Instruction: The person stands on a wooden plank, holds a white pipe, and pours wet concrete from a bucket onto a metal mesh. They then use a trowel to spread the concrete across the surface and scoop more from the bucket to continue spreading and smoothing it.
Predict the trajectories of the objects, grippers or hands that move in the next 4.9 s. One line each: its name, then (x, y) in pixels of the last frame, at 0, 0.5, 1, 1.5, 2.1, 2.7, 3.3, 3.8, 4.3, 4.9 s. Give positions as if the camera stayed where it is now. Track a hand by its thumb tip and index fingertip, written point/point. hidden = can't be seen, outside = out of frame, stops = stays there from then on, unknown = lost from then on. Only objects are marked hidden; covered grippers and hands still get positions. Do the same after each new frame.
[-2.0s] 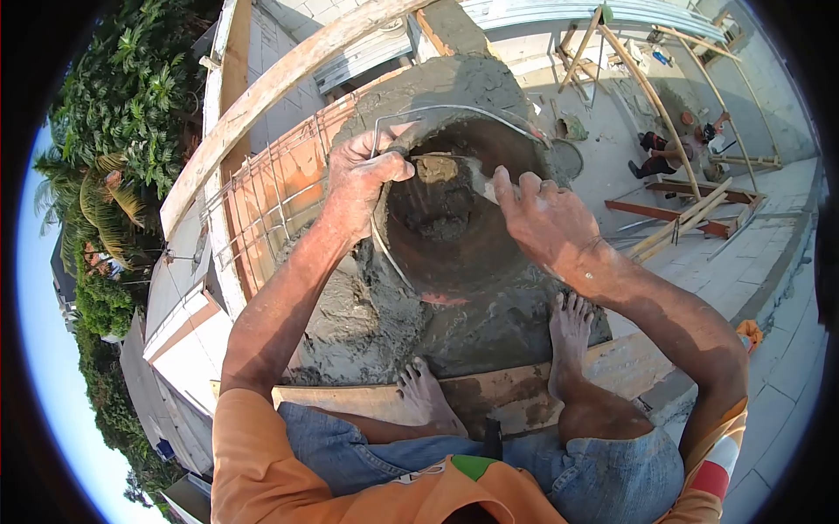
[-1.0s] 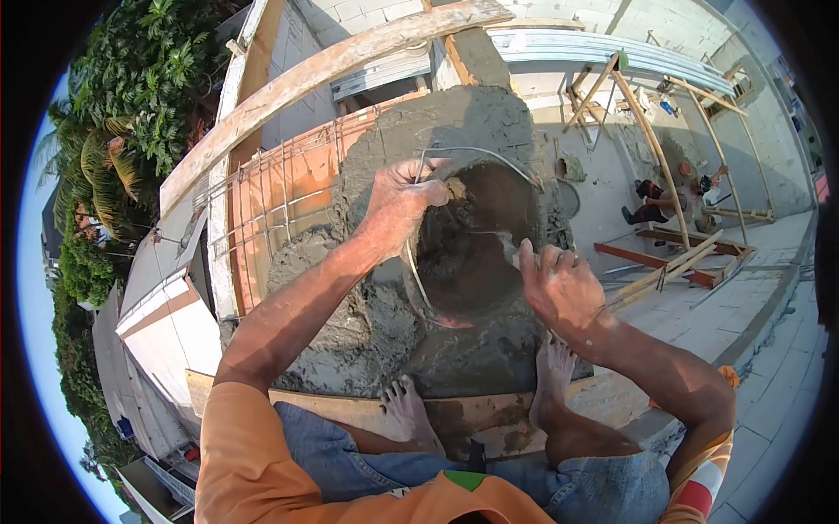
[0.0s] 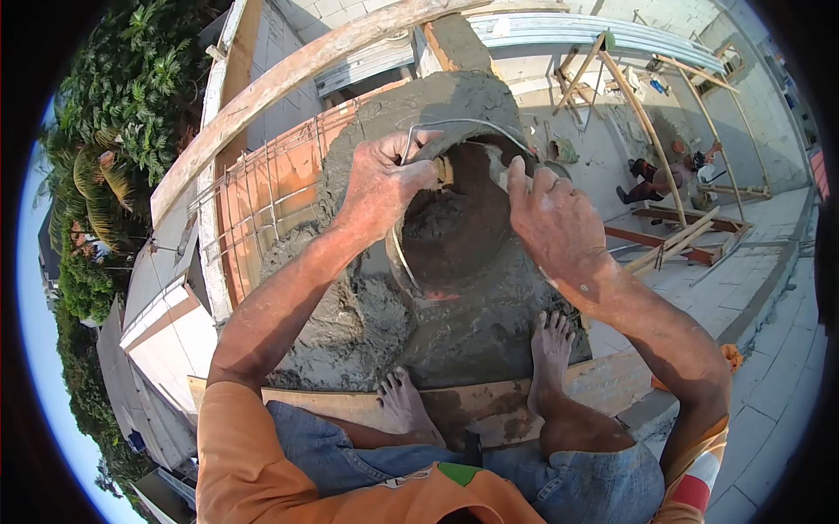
cement-coated red bucket: (464, 212) (459, 202) (455, 206) (465, 247) (456, 184) (437, 171) (438, 161) (436, 158) (443, 169) (471, 231)
metal trowel with wooden handle: (493, 160) (484, 206) (497, 172) (466, 257) (492, 238) (616, 328) (580, 349) (588, 352) (582, 336) (472, 222)
left hand: (426, 166)/(432, 158) (414, 153)/(402, 164) (429, 166)/(416, 165) (449, 208)/(417, 207) (381, 138)/(384, 128) (368, 131)/(368, 121) (365, 117)/(365, 111) (355, 117)/(361, 106) (375, 129)/(377, 114) (442, 199)/(417, 198)
right hand: (535, 203)/(520, 164) (530, 233)/(514, 201) (534, 215)/(527, 191) (488, 269)/(491, 259) (520, 275)/(515, 268) (543, 334)/(552, 321) (524, 332)/(531, 320) (519, 342)/(518, 331) (517, 343)/(516, 331) (507, 265)/(505, 235)

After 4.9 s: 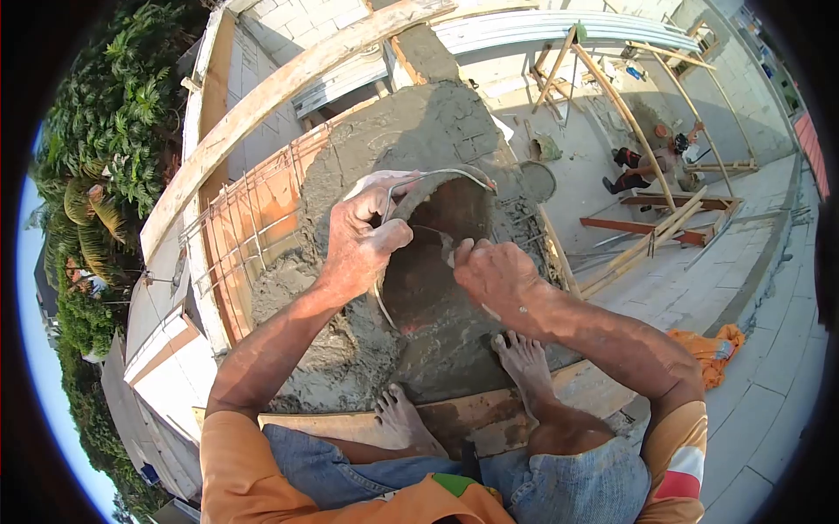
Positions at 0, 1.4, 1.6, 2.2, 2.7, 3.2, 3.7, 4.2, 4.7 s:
cement-coated red bucket: (435, 255) (258, 204) (210, 250) (166, 372) (179, 375) (176, 382) (184, 405) (190, 406) (192, 412)
metal trowel with wooden handle: (443, 241) (566, 300) (490, 283) (342, 287) (339, 250) (319, 237) (277, 268) (312, 258) (290, 268)
left hand: (404, 227)/(379, 229) (151, 162)/(162, 133) (104, 240)/(107, 214) (124, 421)/(118, 405) (145, 435)/(141, 419) (149, 441)/(145, 426) (163, 459)/(158, 447) (170, 459)/(164, 447) (175, 467)/(168, 455)
right hand: (482, 280)/(477, 251) (578, 342)/(582, 324) (531, 321)/(528, 296) (366, 289)/(373, 269) (357, 262)/(376, 246) (336, 271)/(354, 258) (296, 294)/(313, 281) (321, 286)/(349, 281) (303, 297)/(327, 286)

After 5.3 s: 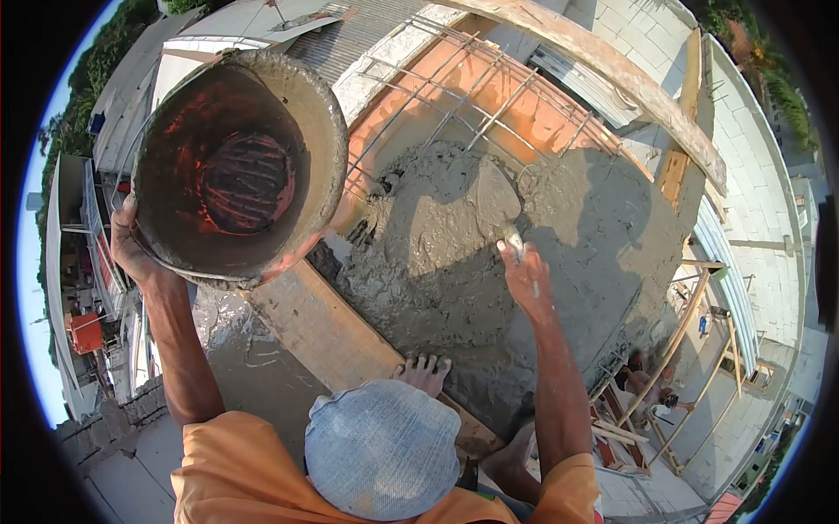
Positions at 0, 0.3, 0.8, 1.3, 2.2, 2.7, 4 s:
cement-coated red bucket: (240, 168) (230, 169) (222, 158) (181, 188) (176, 214) (176, 221) (687, 314)
metal trowel with wooden handle: (501, 212) (513, 217) (472, 249) (383, 316) (297, 305) (295, 309) hidden
left hand: (130, 210)/(137, 188) (122, 211)/(131, 185) (116, 199)/(127, 170) (86, 227)/(93, 202) (103, 259)/(107, 235) (106, 272)/(112, 248) (657, 186)/(654, 198)
right hand: (503, 243)/(521, 253) (511, 255)/(527, 267) (478, 299)/(501, 291) (411, 358)/(427, 341) (313, 355)/(321, 310) (330, 367)/(336, 326) (760, 350)/(743, 339)

